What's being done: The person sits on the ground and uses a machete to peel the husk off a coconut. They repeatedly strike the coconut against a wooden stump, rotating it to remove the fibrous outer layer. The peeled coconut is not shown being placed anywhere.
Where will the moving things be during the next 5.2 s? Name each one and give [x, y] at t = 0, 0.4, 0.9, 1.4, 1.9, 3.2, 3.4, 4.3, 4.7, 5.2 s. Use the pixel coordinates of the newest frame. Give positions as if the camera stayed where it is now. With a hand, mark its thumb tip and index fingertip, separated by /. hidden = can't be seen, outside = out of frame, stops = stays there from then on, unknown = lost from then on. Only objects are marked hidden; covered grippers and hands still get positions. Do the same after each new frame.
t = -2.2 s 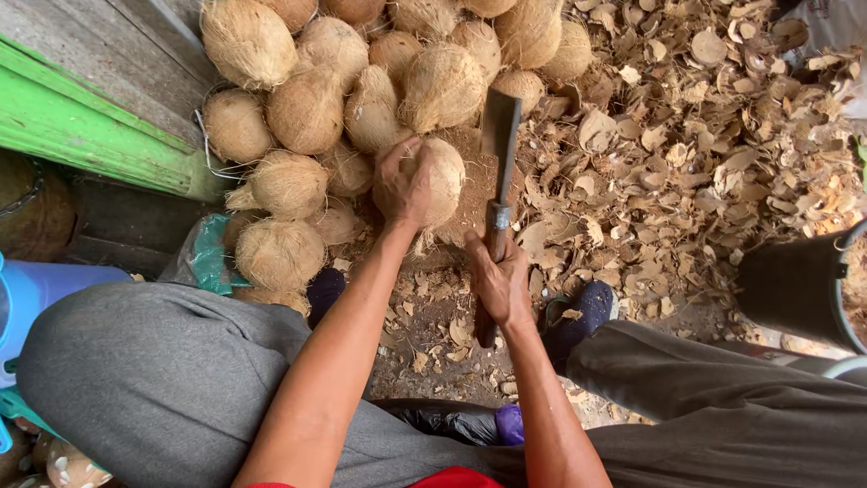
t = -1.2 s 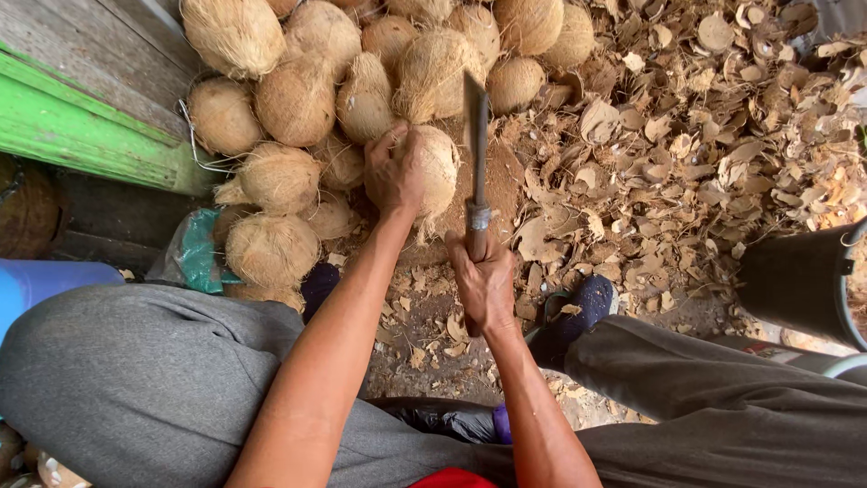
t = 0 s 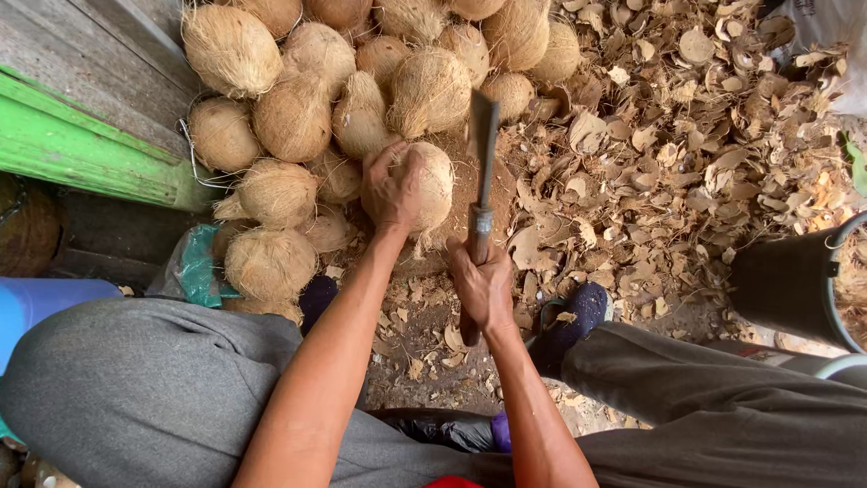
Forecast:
pale coconut with cracked shell: [412, 186] [419, 186] [413, 190] [417, 187] [419, 192] [415, 187] [417, 185] [432, 176] [431, 180] [428, 183]
machete with wooden handle: [481, 221] [477, 227] [470, 227] [473, 228] [477, 228] [470, 221] [481, 224] [500, 213] [490, 217] [483, 225]
left hand: [417, 150]/[403, 152] [413, 159]/[407, 154] [412, 154]/[407, 148] [423, 164]/[400, 150] [434, 178]/[412, 141] [429, 147]/[408, 141] [434, 152]/[401, 145] [449, 140]/[429, 138] [446, 138]/[425, 138] [436, 146]/[428, 146]
right hand: [458, 247]/[468, 271] [457, 258]/[465, 279] [457, 246]/[464, 270] [456, 259]/[460, 275] [459, 252]/[466, 271] [461, 246]/[466, 267] [465, 252]/[470, 272] [480, 231]/[487, 256] [470, 236]/[479, 260] [466, 252]/[469, 269]

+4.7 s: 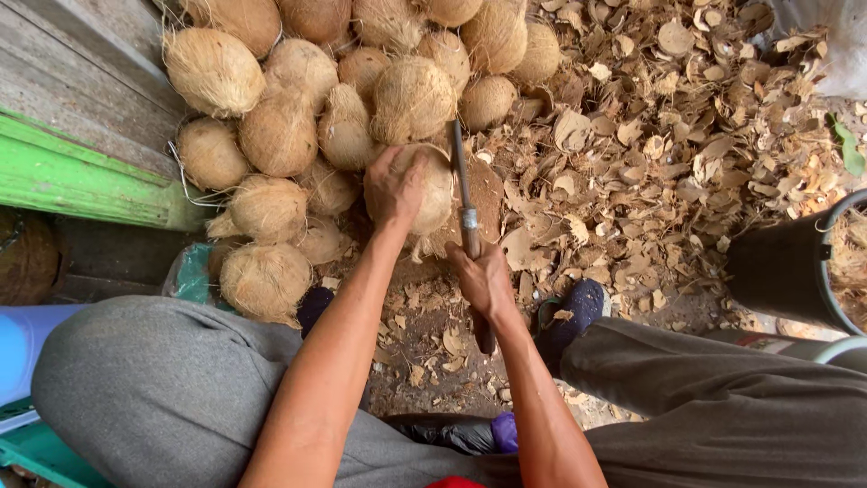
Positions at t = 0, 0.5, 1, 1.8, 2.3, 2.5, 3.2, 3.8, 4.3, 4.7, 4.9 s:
pale coconut with cracked shell: [412, 188] [408, 191] [397, 200] [411, 193] [414, 187] [410, 189] [415, 189] [414, 200] [413, 195] [416, 188] [407, 190]
machete with wooden handle: [469, 220] [465, 228] [461, 239] [519, 215] [533, 208] [479, 212] [474, 220] [499, 214] [509, 212] [548, 207] [473, 227]
left hand: [421, 147]/[403, 149] [412, 156]/[406, 156] [392, 171]/[385, 156] [412, 147]/[411, 164] [410, 145]/[405, 160] [416, 142]/[411, 165] [418, 143]/[411, 158] [443, 179]/[398, 149] [419, 156]/[414, 169] [417, 146]/[412, 169] [413, 139]/[410, 168]
right hand: [450, 238]/[461, 261] [450, 255]/[453, 271] [441, 270]/[451, 282] [477, 242]/[481, 261] [477, 234]/[480, 258] [455, 242]/[463, 259] [459, 242]/[465, 261] [478, 230]/[481, 245] [474, 236]/[479, 255] [488, 231]/[487, 256] [456, 243]/[461, 267]

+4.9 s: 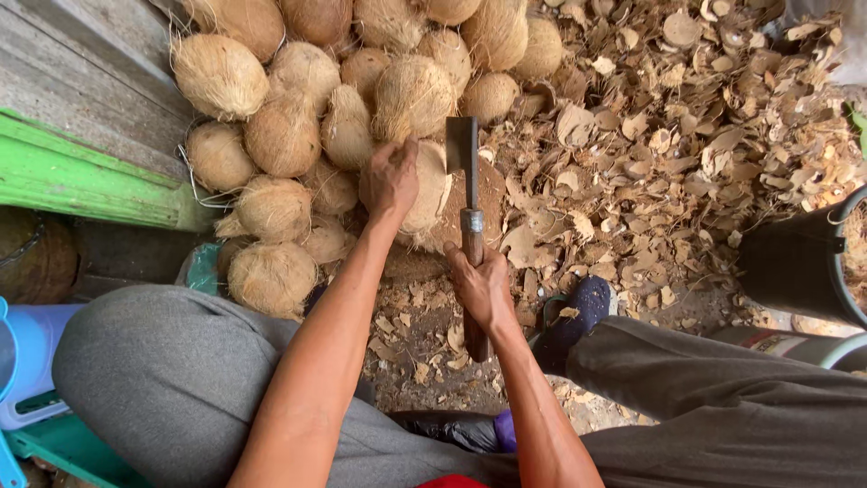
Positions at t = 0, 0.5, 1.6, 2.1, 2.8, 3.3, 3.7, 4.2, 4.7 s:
machete with wooden handle: [471, 221] [509, 207] [471, 232] [482, 221] [534, 218] [462, 222] [471, 234] [464, 234] [503, 209]
left hand: [413, 134]/[411, 163] [408, 139]/[409, 163] [417, 148]/[409, 157] [426, 185]/[410, 156] [413, 146]/[409, 161] [412, 146]/[408, 156] [416, 145]/[407, 156] [427, 177]/[405, 155] [400, 150]/[399, 167]
right hand: [455, 237]/[461, 261] [470, 230]/[475, 258] [459, 247]/[463, 267] [461, 248]/[465, 264] [474, 230]/[479, 255] [452, 235]/[460, 258] [457, 248]/[464, 268] [446, 262]/[454, 273] [462, 240]/[467, 263]

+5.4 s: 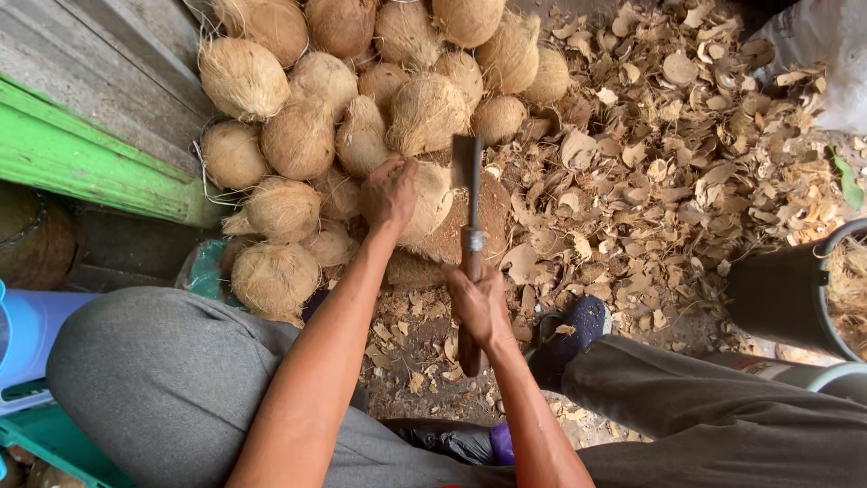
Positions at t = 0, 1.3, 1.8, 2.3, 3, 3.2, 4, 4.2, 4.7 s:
machete with wooden handle: [473, 240] [477, 233] [486, 231] [485, 226] [510, 229] [516, 235] [496, 236] [497, 234] [503, 229]
left hand: [411, 150]/[408, 169] [421, 150]/[414, 160] [417, 154]/[415, 166] [420, 163]/[409, 168] [430, 150]/[415, 171] [427, 147]/[415, 171] stops
right hand: [449, 254]/[456, 271] [459, 256]/[470, 278] [462, 252]/[473, 278] [461, 259]/[463, 274] [482, 259]/[487, 280] [468, 253]/[477, 275] [466, 254]/[469, 273] [468, 250]/[472, 262] [468, 250]/[471, 271]

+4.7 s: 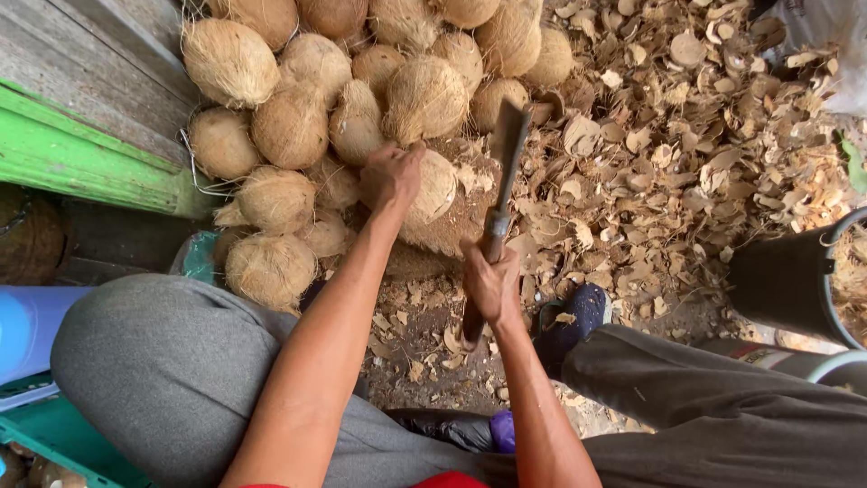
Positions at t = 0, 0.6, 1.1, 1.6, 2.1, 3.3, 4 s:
pale coconut with cracked shell: [415, 186] [416, 190] [413, 184] [409, 185] [412, 196] [402, 186] [389, 188]
machete with wooden handle: [497, 224] [476, 233] [473, 232] [460, 233] [480, 238] [461, 232] [452, 233]
left hand: [417, 144]/[404, 169] [425, 147]/[413, 167] [426, 143]/[413, 163] [422, 148]/[410, 168] [412, 159]/[405, 169] [420, 156]/[390, 152] [392, 156]/[375, 162]
right hand: [462, 246]/[465, 267] [459, 254]/[466, 271] [454, 249]/[458, 269] [442, 261]/[450, 280] [454, 267]/[467, 283] [447, 253]/[452, 267] [437, 267]/[447, 278]

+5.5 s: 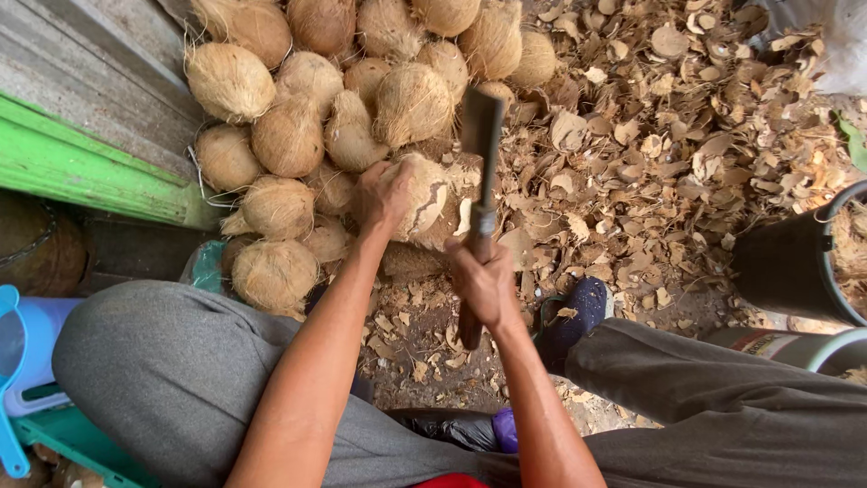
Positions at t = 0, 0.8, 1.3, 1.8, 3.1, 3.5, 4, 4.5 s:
machete with wooden handle: [482, 220] [490, 217] [500, 212] [495, 217] [482, 221] [479, 221] [511, 219] [479, 226]
left hand: [408, 157]/[399, 181] [408, 162]/[399, 182] [409, 161]/[394, 171] [417, 162]/[391, 170] [427, 159]/[406, 160] [415, 155]/[400, 156] [411, 159]/[398, 163] [415, 158]/[393, 158]
right hand: [456, 251]/[458, 264] [454, 244]/[466, 270] [474, 234]/[476, 253] [462, 243]/[468, 268] [470, 249]/[468, 258] [462, 247]/[467, 264] [468, 241]/[471, 260] [448, 253]/[453, 266]

